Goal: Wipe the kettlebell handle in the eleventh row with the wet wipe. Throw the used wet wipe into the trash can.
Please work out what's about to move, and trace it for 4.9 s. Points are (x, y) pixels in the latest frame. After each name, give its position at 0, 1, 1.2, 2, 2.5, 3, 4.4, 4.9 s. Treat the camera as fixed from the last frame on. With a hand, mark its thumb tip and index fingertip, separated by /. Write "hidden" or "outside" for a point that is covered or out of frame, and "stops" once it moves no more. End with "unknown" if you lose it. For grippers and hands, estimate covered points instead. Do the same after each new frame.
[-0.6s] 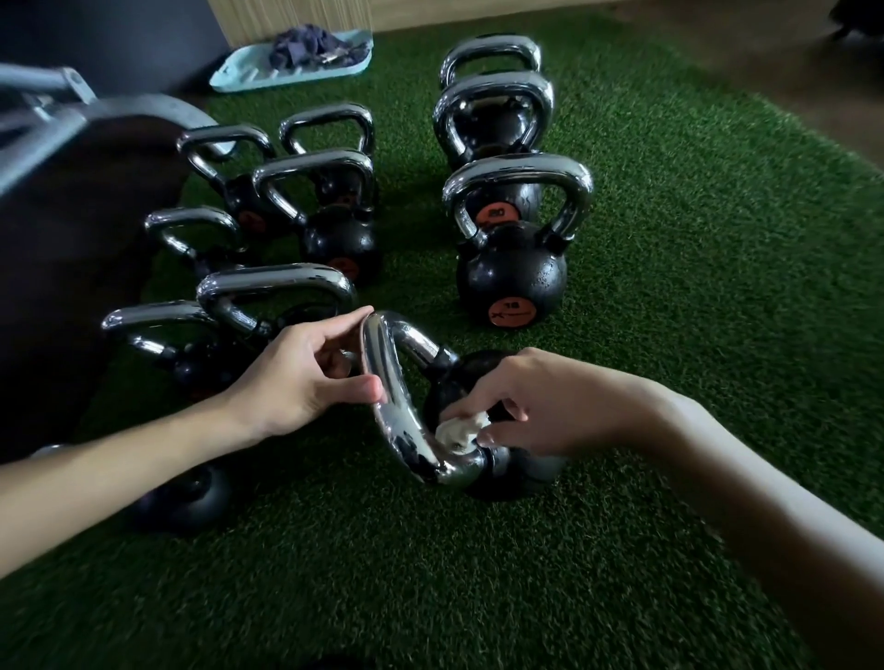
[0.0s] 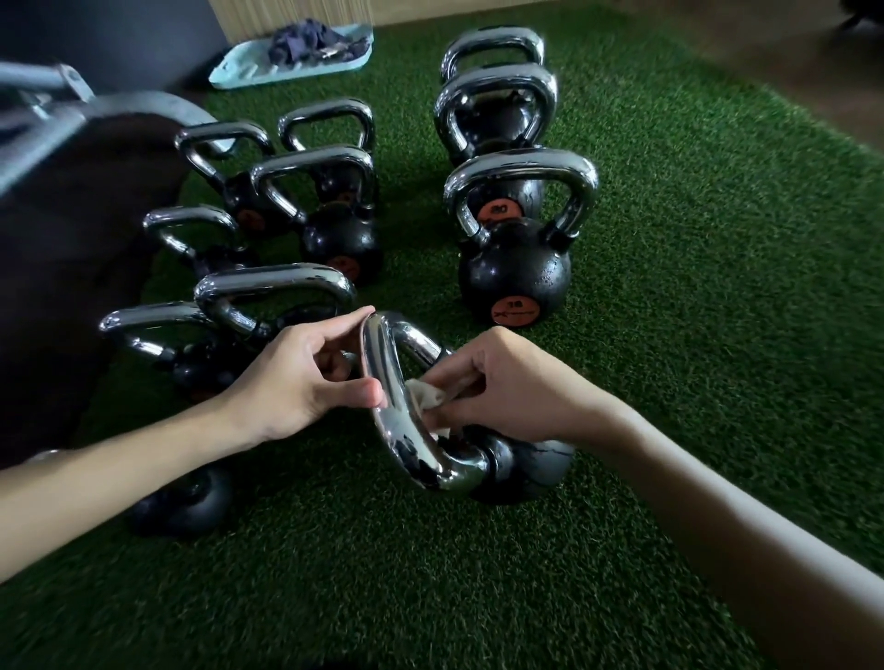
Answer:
black kettlebell with chrome handle: (477, 426) (466, 422) (466, 424) (553, 410) (550, 406) (549, 410) (525, 400) (525, 400)
crumpled white wet wipe: (425, 401) (420, 341) (431, 349) (687, 327) (662, 342) (674, 326) (665, 290) hidden
left hand: (387, 396)/(381, 307) (394, 396)/(388, 292) (400, 394)/(389, 290) (615, 354)/(574, 299) (550, 327)/(560, 280) (567, 338)/(527, 289) (578, 284)/(565, 223) unknown
right hand: (418, 421)/(408, 402) (415, 352)/(418, 354) (422, 351)/(432, 350) (674, 327)/(690, 325) (650, 350)/(665, 336) (664, 331)/(677, 320) (656, 265)/(677, 306) unknown

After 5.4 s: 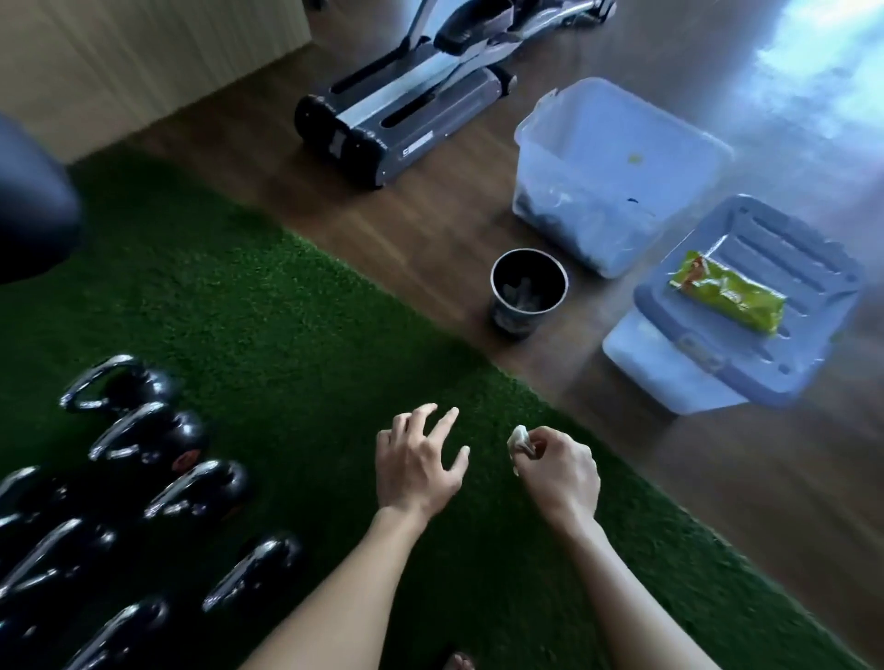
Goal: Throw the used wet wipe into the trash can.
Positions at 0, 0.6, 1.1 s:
crumpled white wet wipe: (519, 442) (577, 258) (542, 275)
left hand: (465, 457)/(452, 422) (544, 279)/(527, 262) (535, 283)/(519, 275)
right hand: (519, 427)/(524, 454) (576, 249)/(581, 265) (540, 269)/(544, 279)

